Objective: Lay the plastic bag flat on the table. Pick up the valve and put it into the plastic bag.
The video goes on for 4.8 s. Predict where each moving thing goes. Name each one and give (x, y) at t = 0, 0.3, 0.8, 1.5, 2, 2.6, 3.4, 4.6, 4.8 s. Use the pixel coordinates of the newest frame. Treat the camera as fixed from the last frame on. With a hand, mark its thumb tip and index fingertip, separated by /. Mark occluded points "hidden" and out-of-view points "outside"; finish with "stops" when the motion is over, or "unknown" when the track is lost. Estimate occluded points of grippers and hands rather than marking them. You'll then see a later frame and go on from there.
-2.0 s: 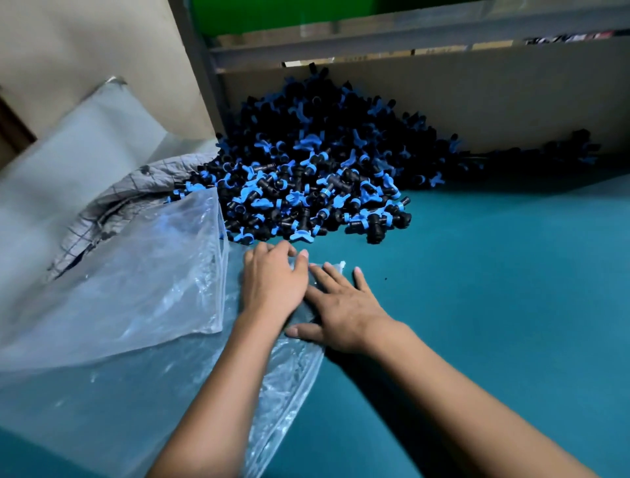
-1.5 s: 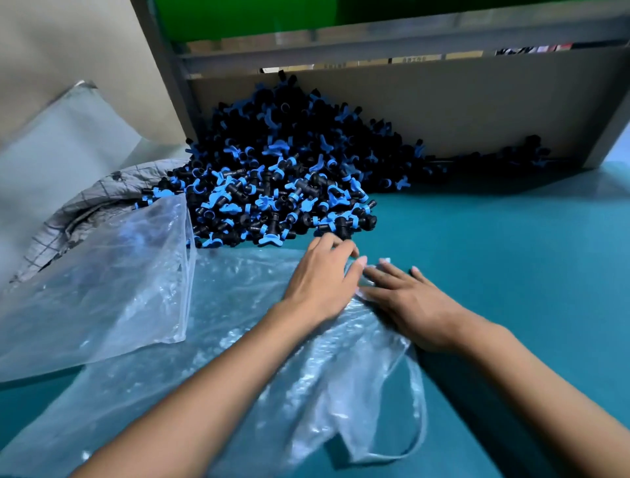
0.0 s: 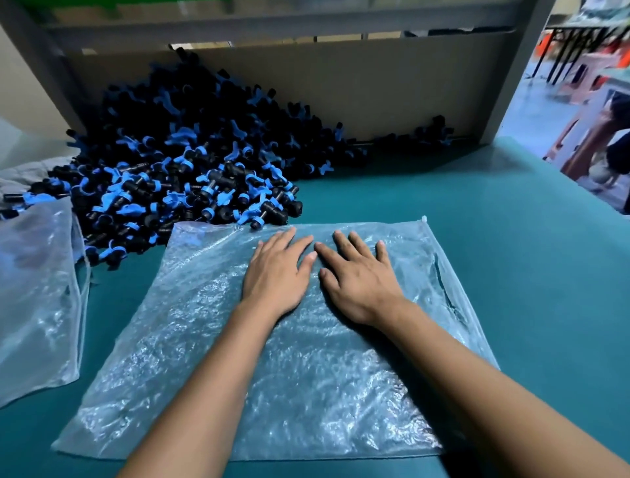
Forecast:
clear plastic zip bag: (285, 340) (297, 346) (297, 346) (297, 346) (297, 346) (297, 346) (294, 347) (270, 323) (252, 326)
black valve with blue handle: (266, 214) (266, 214) (292, 202) (391, 259) (396, 258) (401, 253) (477, 237) (190, 282) (190, 282)
left hand: (311, 250)/(309, 232) (303, 235)/(302, 238) (273, 217)/(279, 205) (384, 254)/(383, 246) (393, 254)/(381, 252) (369, 230)/(370, 245) (445, 304)/(410, 288) (380, 223)/(377, 240) (365, 248)/(365, 260)
right hand: (321, 268)/(318, 241) (322, 233)/(340, 244) (300, 211)/(305, 202) (406, 254)/(402, 255) (413, 251)/(416, 252) (407, 254)/(398, 247) (480, 227)/(476, 226) (381, 250)/(367, 249) (430, 218)/(417, 212)

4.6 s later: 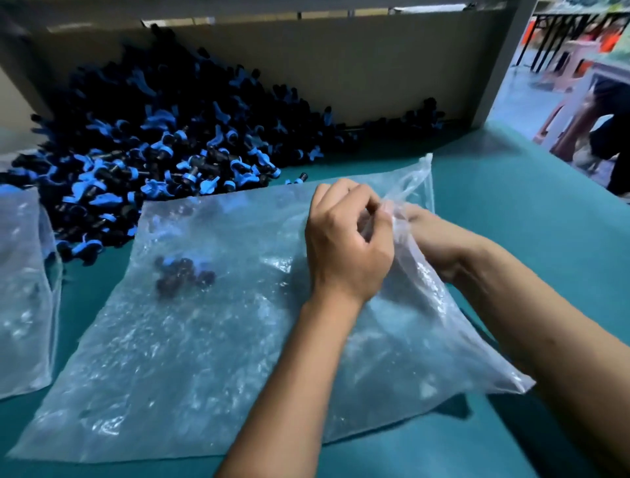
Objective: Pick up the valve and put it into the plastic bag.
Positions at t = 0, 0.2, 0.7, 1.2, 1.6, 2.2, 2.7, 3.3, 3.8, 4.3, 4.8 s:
clear plastic zip bag: (261, 315) (242, 319) (251, 324) (251, 324) (251, 324) (251, 324) (251, 324) (251, 324) (251, 324) (256, 315) (254, 315)
black valve with blue handle: (296, 180) (296, 180) (293, 191) (346, 195) (355, 224) (362, 229) (364, 230) (364, 219) (409, 186) (436, 181) (363, 243)
left hand: (376, 205)/(373, 222) (360, 234)/(360, 246) (307, 218)/(312, 226) (313, 200)/(315, 209) (345, 228)/(340, 221) (347, 232)/(348, 223) (355, 236)/(352, 229) (364, 214)/(362, 236) (394, 262)/(385, 249) (368, 232)/(367, 234) (346, 209)/(344, 209)
right hand: (376, 235)/(362, 234) (426, 201)/(412, 194) (304, 193)/(291, 182) (348, 222)/(348, 207) (376, 216)/(383, 204) (371, 227)/(372, 222) (372, 228)/(371, 221) (361, 238)/(373, 226) (412, 205)/(403, 201) (438, 200)/(439, 191) (382, 245)/(376, 238)

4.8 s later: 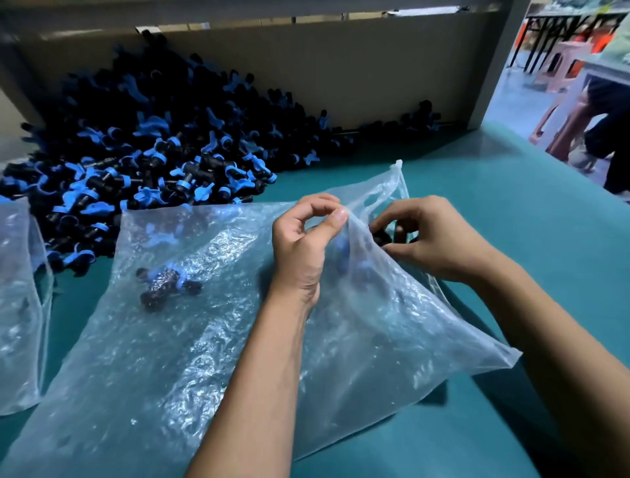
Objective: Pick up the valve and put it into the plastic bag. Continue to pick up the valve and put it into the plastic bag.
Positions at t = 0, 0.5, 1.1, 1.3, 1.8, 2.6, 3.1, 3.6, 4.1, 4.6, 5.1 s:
clear plastic zip bag: (251, 325) (243, 324) (221, 327) (209, 329) (207, 328) (243, 332) stops
black valve with blue handle: (362, 248) (217, 299) stops
black valve with blue handle: hidden hidden hidden (242, 198) (278, 197) (325, 221) (352, 215) (358, 227) (364, 223) (357, 214) (410, 186)
left hand: (344, 214)/(342, 215) (331, 194)/(332, 196) (284, 219)/(288, 220) (245, 217)/(250, 215) (295, 213)/(299, 216) (322, 239)/(317, 221) (342, 226)/(330, 199) (347, 234)/(340, 218) (342, 230)/(338, 221) (346, 211)/(342, 221) (371, 259)/(368, 260)
right hand: (381, 251)/(376, 243) (334, 222)/(326, 219) (281, 190)/(266, 192) (248, 202)/(222, 191) (282, 204)/(272, 194) (339, 233)/(338, 213) (378, 202)/(366, 211) (368, 227)/(371, 219) (374, 221)/(376, 213) (360, 230)/(368, 215) (427, 192)/(408, 198)

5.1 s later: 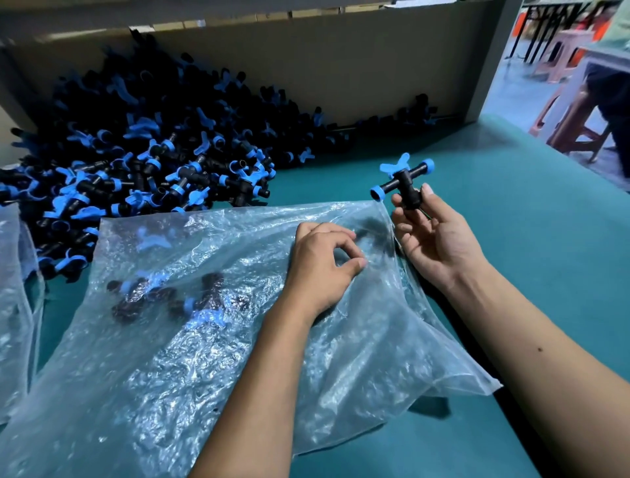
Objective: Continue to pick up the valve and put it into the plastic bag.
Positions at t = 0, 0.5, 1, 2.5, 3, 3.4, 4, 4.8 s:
clear plastic zip bag: (234, 335) (235, 335) (238, 329) (213, 329) (238, 336) stops
black valve with blue handle: (404, 181) (416, 192) (408, 189) (292, 277) (292, 277) hidden hidden hidden
black valve with blue handle: (245, 189) (245, 189) (245, 189) (247, 200) (352, 205) (367, 218) (361, 224) (362, 217)
left hand: (366, 258)/(362, 259) (379, 263)/(362, 252) (335, 225)/(330, 223) (260, 225)/(271, 218) (292, 191)/(296, 200) (341, 226)/(339, 220) (349, 232)/(339, 222) (333, 225)/(335, 213)
right hand: (421, 188)/(402, 194) (443, 180)/(431, 195) (431, 188)/(420, 186) (260, 212)/(238, 196) (365, 182)/(374, 195) (389, 204)/(387, 213) (373, 217)/(371, 217) (392, 206)/(387, 208)

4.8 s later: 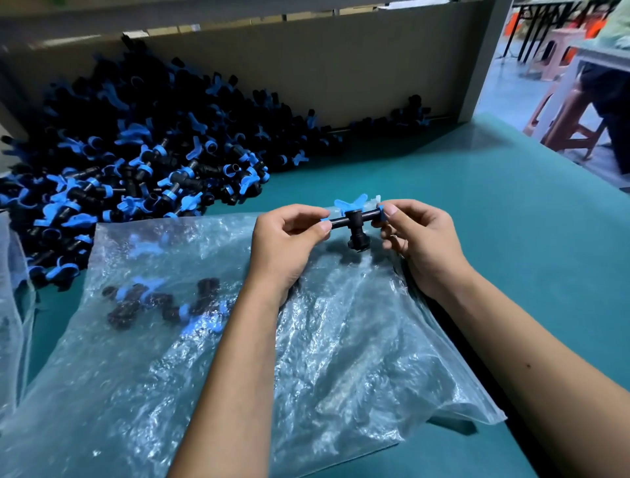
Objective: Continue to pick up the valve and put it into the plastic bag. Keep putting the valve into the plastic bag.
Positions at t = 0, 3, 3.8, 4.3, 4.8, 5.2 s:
black valve with blue handle: (354, 220) (193, 303) stops
black valve with blue handle: hidden hidden hidden (226, 199) (321, 166) (344, 234)
left hand: (326, 229)/(327, 217) (335, 202)/(335, 214) unknown
right hand: (385, 208)/(380, 210) (362, 239)/(350, 244) (214, 194)/(191, 188) (231, 209)/(213, 199) (325, 168)/(320, 173) (354, 215)/(358, 218)

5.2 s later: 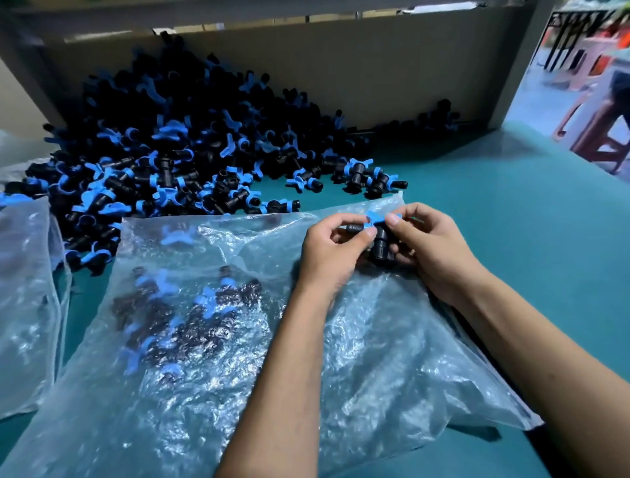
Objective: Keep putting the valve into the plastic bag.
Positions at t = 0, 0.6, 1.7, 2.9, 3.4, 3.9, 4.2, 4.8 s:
black valve with blue handle: (377, 236) (371, 232) (360, 217) (410, 224) (343, 251) (275, 279) stops
black valve with blue handle: (384, 183) (384, 183) (384, 183) (384, 183) (384, 183) (384, 183) (384, 183) (409, 188)
left hand: (372, 230)/(370, 221) (362, 236)/(359, 227) (351, 215)/(341, 219) (362, 223)/(364, 222) (389, 196)/(388, 200) (377, 216)/(377, 219) (400, 256)/(396, 263) (389, 254)/(394, 259)
right hand: (388, 217)/(391, 221) (385, 226)/(386, 218) (376, 228)/(385, 217) (429, 212)/(426, 223) unknown

